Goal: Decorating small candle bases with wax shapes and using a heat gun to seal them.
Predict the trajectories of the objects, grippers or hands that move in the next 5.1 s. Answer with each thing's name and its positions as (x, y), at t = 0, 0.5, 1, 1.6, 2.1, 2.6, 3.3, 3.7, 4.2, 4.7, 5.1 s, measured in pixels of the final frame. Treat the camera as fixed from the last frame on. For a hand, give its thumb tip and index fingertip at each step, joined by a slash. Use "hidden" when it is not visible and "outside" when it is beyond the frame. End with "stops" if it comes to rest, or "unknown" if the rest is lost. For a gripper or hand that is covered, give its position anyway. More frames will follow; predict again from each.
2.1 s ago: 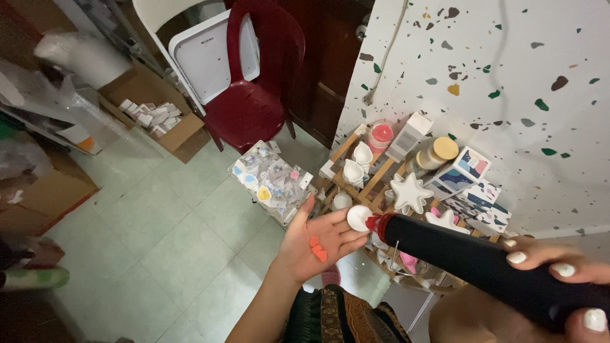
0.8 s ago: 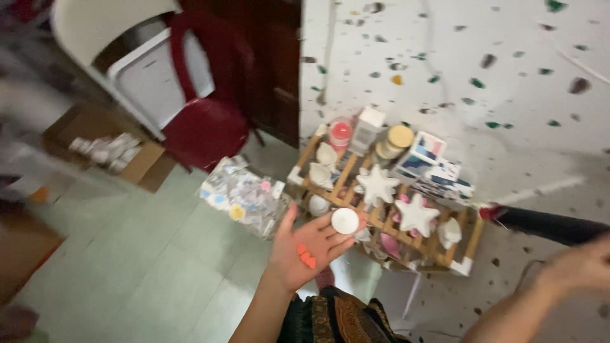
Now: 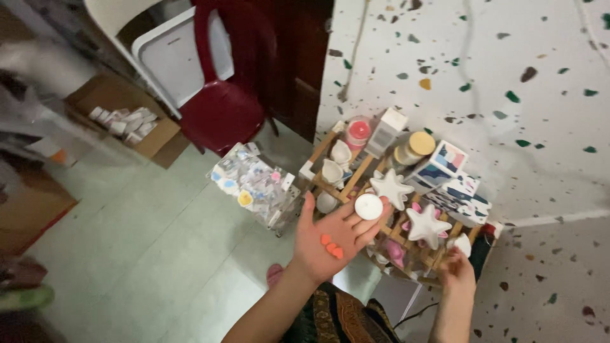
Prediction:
white tealight candle: (369, 207) (340, 203) (333, 206) (340, 219) (351, 230) (351, 230) (342, 213) (337, 211) (336, 214) stops
orange wax heart: (338, 253) (322, 250) (315, 243) (356, 225) (353, 225) (354, 225) (344, 209) (337, 206) (336, 209) stops
orange wax heart: (332, 248) (313, 251) (304, 254) (304, 264) (309, 268) (310, 268) (313, 260) (323, 261) (324, 259) (347, 220) (342, 219)
orange wax heart: (325, 240) (306, 243) (298, 246) (299, 254) (305, 258) (307, 259) (308, 251) (304, 250) (304, 255) stops
left hand: (304, 192)/(372, 194) (280, 199)/(341, 193) (274, 203)/(335, 196) (283, 207)/(342, 209) (296, 208)/(355, 219) (297, 208)/(356, 220) (281, 207)/(343, 203) (277, 207)/(339, 201) (273, 213)/(339, 203) stops
right hand: (458, 250)/(456, 247) (326, 262)/(322, 246) (327, 254)/(326, 233) (357, 241)/(352, 222) (368, 233)/(354, 213) (359, 225)/(351, 214) (322, 272)/(320, 259) (328, 265)/(326, 257) (329, 264)/(327, 250) (352, 231)/(352, 212) (353, 234)/(351, 215)

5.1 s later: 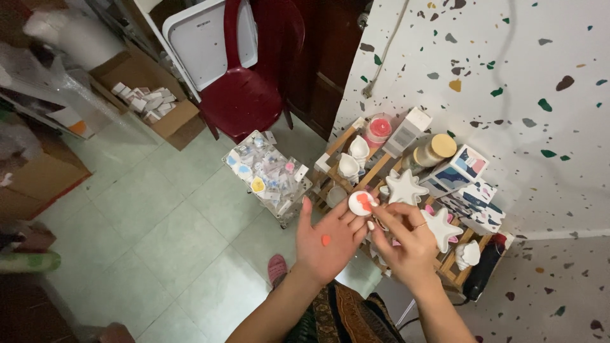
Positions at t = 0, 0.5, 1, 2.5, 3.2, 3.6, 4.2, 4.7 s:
orange wax heart: (325, 240) (326, 239) (325, 237) (329, 240) (360, 215) (358, 212) (360, 212) (363, 215)
right hand: (377, 222)/(377, 204) (376, 224)/(374, 206) (375, 222)/(372, 206) (344, 255)/(337, 242) (361, 220)/(369, 208) (356, 219)/(366, 206) (360, 234)/(361, 213) (366, 236)/(365, 216)

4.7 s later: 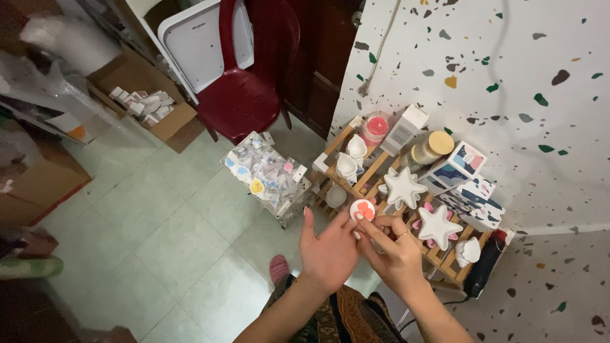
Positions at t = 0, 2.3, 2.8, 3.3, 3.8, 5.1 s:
white tealight candle: (362, 212) outside outside stops
left hand: (302, 205)/(366, 200) outside outside outside outside outside
right hand: (363, 236)/(361, 216) outside outside outside outside outside

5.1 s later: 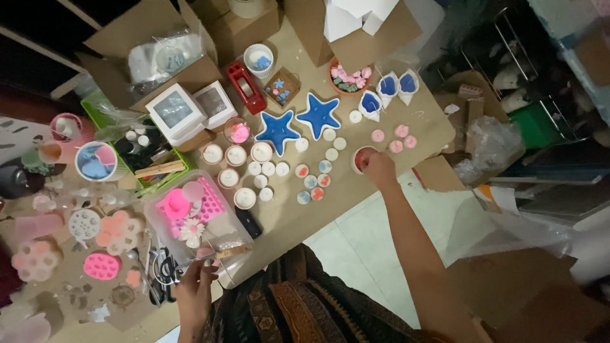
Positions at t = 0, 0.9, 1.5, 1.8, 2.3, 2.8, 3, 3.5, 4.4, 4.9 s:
small knife with wooden handle: (217, 254) (217, 254) (217, 254) (217, 254) (217, 254) (217, 254) (217, 254) (217, 254) (228, 244) (192, 274)
bunch of orange wax shapes: hidden hidden hidden hidden hidden (367, 161) (342, 181) (293, 229) (80, 336) (85, 313)
left hand: (207, 264)/(209, 259) (220, 255)/(222, 249) (217, 260)/(218, 256) (218, 262)/(219, 257) (218, 263)/(219, 258) (226, 255)/(230, 249) (268, 236)/(275, 224) (285, 234)/(296, 230) outside/(77, 332) (82, 326)/(76, 308)
right hand: (362, 162)/(366, 158) (374, 166)/(376, 159) (363, 166)/(363, 160) (363, 162)/(363, 154) (358, 167)/(359, 159) (366, 163)/(363, 159) (346, 183)/(342, 176) (300, 230)/(296, 222) (238, 248)/(241, 239) (173, 304)/(192, 302)

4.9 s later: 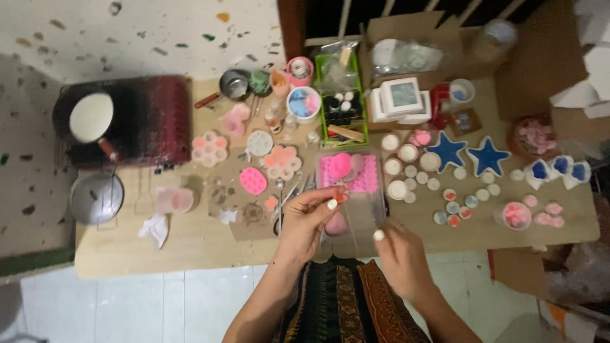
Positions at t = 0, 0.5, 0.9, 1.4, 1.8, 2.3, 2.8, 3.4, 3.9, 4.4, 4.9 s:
white tealight candle: (434, 184) (434, 184) (434, 184) (434, 184) (434, 184) (434, 184) (434, 184) (434, 184) (434, 184) (440, 183) (508, 251)
small knife with wooden handle: (357, 222) (364, 227) (362, 226) (385, 214) (356, 202) (360, 195) stops
bunch of orange wax shapes: (340, 197) (352, 194) (354, 198) (352, 196) (338, 201) (342, 201) (390, 214) (380, 215) (369, 209) (409, 216) (431, 247)
left hand: (333, 205)/(334, 190) (349, 203)/(347, 190) (350, 208)/(347, 196) (343, 201)/(345, 188) (332, 198)/(333, 191) (332, 201)/(339, 195) (368, 212)/(372, 210) (373, 212)/(379, 210) (367, 203)/(375, 198) (401, 200)/(417, 198) (435, 239)/(449, 239)
right hand: (377, 231)/(381, 239) (372, 245)/(374, 249) (371, 244)/(372, 252) (382, 223)/(375, 235) (355, 211)/(361, 223) (384, 195)/(362, 196) (425, 196)/(392, 183) (427, 202)/(411, 199) (430, 229)/(431, 230) (420, 193)/(427, 176) (478, 254)/(501, 238)

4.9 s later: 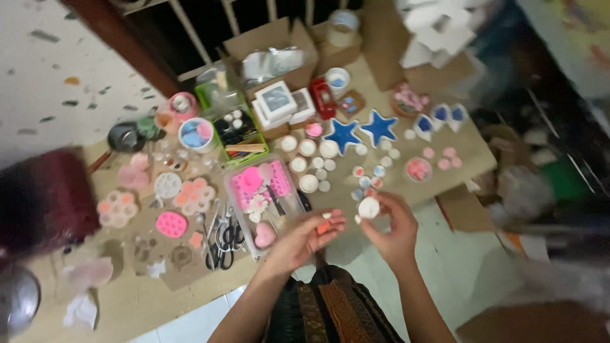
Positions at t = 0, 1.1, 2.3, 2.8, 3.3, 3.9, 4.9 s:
white tealight candle: (369, 208) outside outside outside outside outside outside
bunch of orange wax shapes: (323, 227) hidden outside outside outside outside outside
left hand: (322, 219)/(339, 214) outside outside outside outside outside outside
right hand: (363, 219)/(373, 197) outside outside outside unknown

